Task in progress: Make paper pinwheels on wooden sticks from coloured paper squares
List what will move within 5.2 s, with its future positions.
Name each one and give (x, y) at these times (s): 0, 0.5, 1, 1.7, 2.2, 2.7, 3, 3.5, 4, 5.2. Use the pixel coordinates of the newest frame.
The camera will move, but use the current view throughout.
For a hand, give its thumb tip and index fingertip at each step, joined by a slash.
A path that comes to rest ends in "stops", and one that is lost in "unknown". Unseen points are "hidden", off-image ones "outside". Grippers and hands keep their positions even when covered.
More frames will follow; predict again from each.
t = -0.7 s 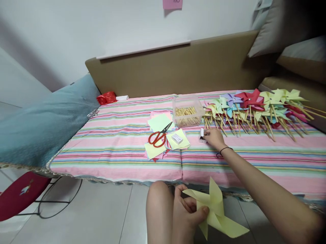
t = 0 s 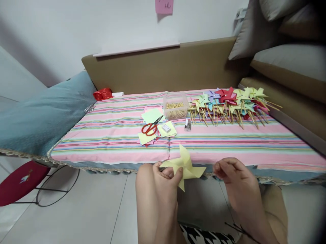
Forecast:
yellow paper pinwheel: (183, 167) (196, 174) (202, 177) (205, 179) (211, 184) (213, 188) (215, 189) (217, 189) (210, 186) hidden
left hand: (183, 165)/(163, 163) (192, 176)/(171, 173) (205, 186)/(177, 180) (211, 187)/(179, 181) (209, 190)/(181, 179) (209, 190)/(182, 176) (208, 193)/(182, 177) (213, 193)/(185, 177) (213, 190)/(185, 168) unknown
right hand: (221, 162)/(221, 164) (210, 189)/(207, 189) (212, 189)/(211, 192) (215, 191)/(215, 193) (215, 194)/(225, 178) (213, 198)/(226, 170) (212, 198)/(225, 170) (218, 195)/(228, 168) (212, 190)/(218, 167) (170, 108)/(171, 107)

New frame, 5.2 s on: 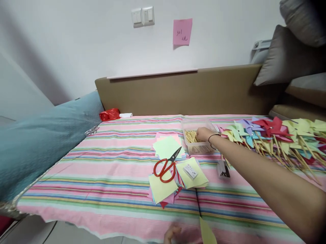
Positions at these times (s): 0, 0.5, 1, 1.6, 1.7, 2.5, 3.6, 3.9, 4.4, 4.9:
right hand: (193, 137)/(194, 135) (194, 130)/(195, 129) (256, 184)/(248, 185) unknown

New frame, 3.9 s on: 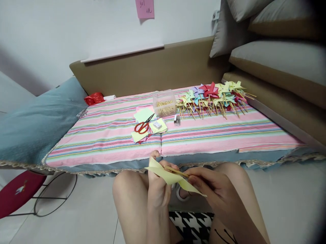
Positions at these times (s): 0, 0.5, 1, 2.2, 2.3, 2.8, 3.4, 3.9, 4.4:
yellow paper pinwheel: (173, 178) (170, 177) (172, 172) (177, 164) (177, 164) (175, 172) (170, 186) (171, 181) (176, 176)
wooden stick: (179, 173) (175, 172) hidden hidden hidden (186, 169) (178, 178) (178, 175) (180, 171)
left hand: (172, 171)/(157, 157) (169, 171)/(155, 158) (169, 170)/(154, 159) (172, 164)/(158, 156) (172, 164)/(158, 155) (171, 169)/(157, 156) (157, 170)/(154, 164) (165, 169)/(155, 162) (172, 170)/(158, 160)
right hand: (190, 176)/(182, 182) (186, 174)/(176, 177) unknown

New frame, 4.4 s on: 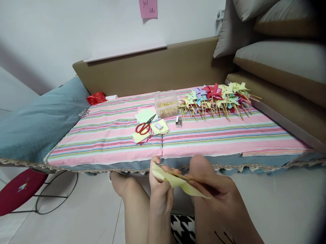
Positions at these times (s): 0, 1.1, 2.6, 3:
yellow paper pinwheel: (177, 182) (180, 169) (166, 146) (195, 121)
wooden stick: (182, 177) hidden (180, 166) (200, 138)
left hand: (174, 176)/(159, 164) (175, 167)/(161, 154) (166, 143)/(151, 144) (162, 143)/(160, 144)
right hand: (190, 183)/(182, 179) (189, 178)/(189, 188) (185, 172)/(186, 177) (202, 142)/(202, 147)

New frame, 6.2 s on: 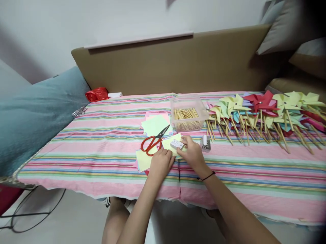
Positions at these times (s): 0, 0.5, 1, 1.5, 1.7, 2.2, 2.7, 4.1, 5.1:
yellow paper square with slits: (172, 144) (168, 142) (167, 141) (177, 143) (205, 178) outside hidden hidden hidden
small white box: (177, 144) (183, 140) (179, 143) stops
left hand: (174, 156)/(173, 159) (161, 144)/(164, 146) (160, 143)/(164, 146) (166, 157)/(173, 151) (180, 190)/(194, 184) outside/(222, 229) outside outside outside
right hand: (179, 147)/(180, 138) (186, 143)/(196, 137) (181, 148)/(185, 140) (186, 156)/(190, 135) (209, 185)/(202, 167) outside outside outside outside

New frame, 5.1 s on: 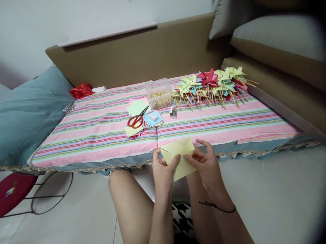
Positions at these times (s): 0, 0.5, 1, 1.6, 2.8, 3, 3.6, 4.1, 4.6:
yellow paper square with slits: (179, 158) (184, 167) (185, 175) (186, 174) (184, 174) (185, 174) (185, 162) (183, 164) (186, 158)
left hand: (181, 154)/(167, 150) (169, 152)/(169, 154) (176, 154)/(181, 159) (184, 165)/(179, 160) (185, 166)/(173, 158) (185, 166)/(172, 158) (186, 156)/(169, 146) (184, 156)/(167, 146) (170, 151)/(160, 146)
right hand: (186, 154)/(196, 141) (188, 160)/(195, 144) (186, 165)/(190, 146) (186, 165)/(190, 145) (185, 165)/(190, 144) (184, 165)/(189, 144) (191, 154)/(198, 141) (186, 157)/(196, 142) (192, 152)/(202, 144)

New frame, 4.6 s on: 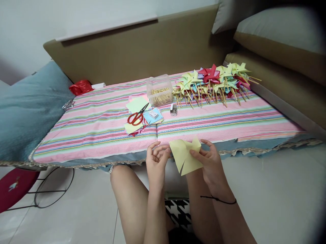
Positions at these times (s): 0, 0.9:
left hand: (169, 148)/(160, 143) (184, 154)/(168, 147)

